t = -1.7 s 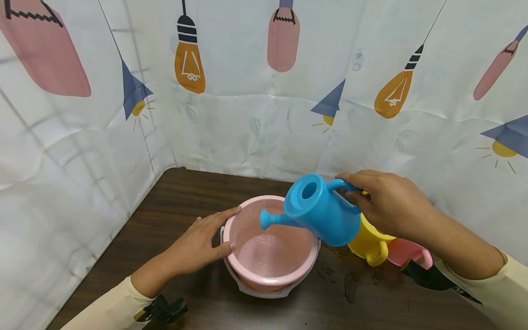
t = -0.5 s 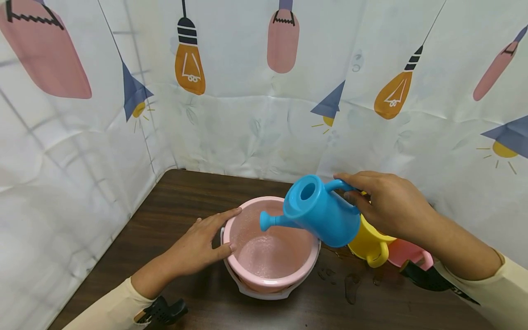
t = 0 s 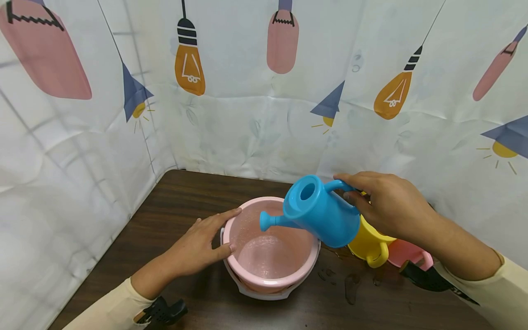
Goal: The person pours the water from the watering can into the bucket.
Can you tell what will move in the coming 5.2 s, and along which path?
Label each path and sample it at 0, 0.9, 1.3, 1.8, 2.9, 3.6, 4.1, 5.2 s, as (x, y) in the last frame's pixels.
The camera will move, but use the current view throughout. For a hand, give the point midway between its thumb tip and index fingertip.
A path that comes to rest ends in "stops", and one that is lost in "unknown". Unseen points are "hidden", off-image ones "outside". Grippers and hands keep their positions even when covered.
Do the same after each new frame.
blue watering can: (322, 212) (321, 211) (320, 211) (319, 212) (316, 212) (315, 212) stops
right hand: (335, 190) (335, 189) (333, 188) (332, 188) (326, 188) (322, 187) (319, 187) (311, 187)

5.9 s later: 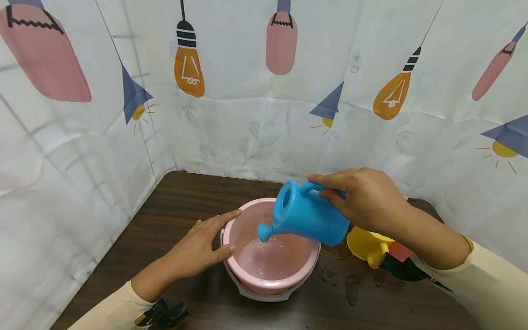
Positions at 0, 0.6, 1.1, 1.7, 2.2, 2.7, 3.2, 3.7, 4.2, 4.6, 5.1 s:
blue watering can: (310, 213) (313, 214) (322, 214) (331, 214) (336, 216) (340, 218) (341, 218) (339, 219) stops
right hand: (309, 188) (314, 189) (336, 194) (359, 208) (366, 223) (362, 234) (355, 238) (348, 239) (343, 242) (340, 244) (342, 246)

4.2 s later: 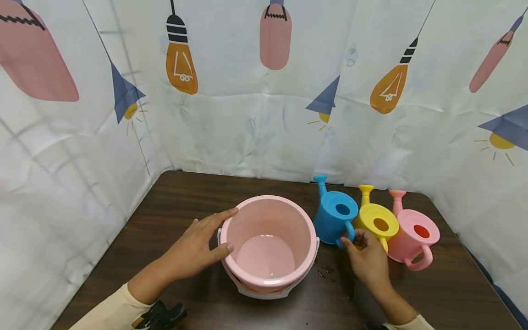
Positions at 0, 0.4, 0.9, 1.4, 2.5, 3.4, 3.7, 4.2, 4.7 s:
yellow watering can: (375, 225) (375, 225) (375, 225) (375, 225) (375, 225) (375, 227) (380, 223) (389, 213) (395, 206)
right hand: (341, 238) (338, 241) (340, 243) (356, 247) (374, 256) (383, 255) (391, 248) (406, 238) (421, 229)

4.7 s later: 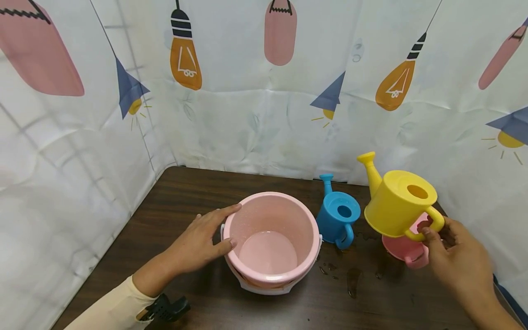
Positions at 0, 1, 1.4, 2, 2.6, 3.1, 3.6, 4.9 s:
yellow watering can: (399, 204) (387, 203) (379, 206) (361, 215) (349, 218) (342, 216) (337, 215) (329, 214)
right hand: (426, 228) (423, 214) (414, 216) (396, 219) (382, 220) (375, 214) (366, 207) (352, 201)

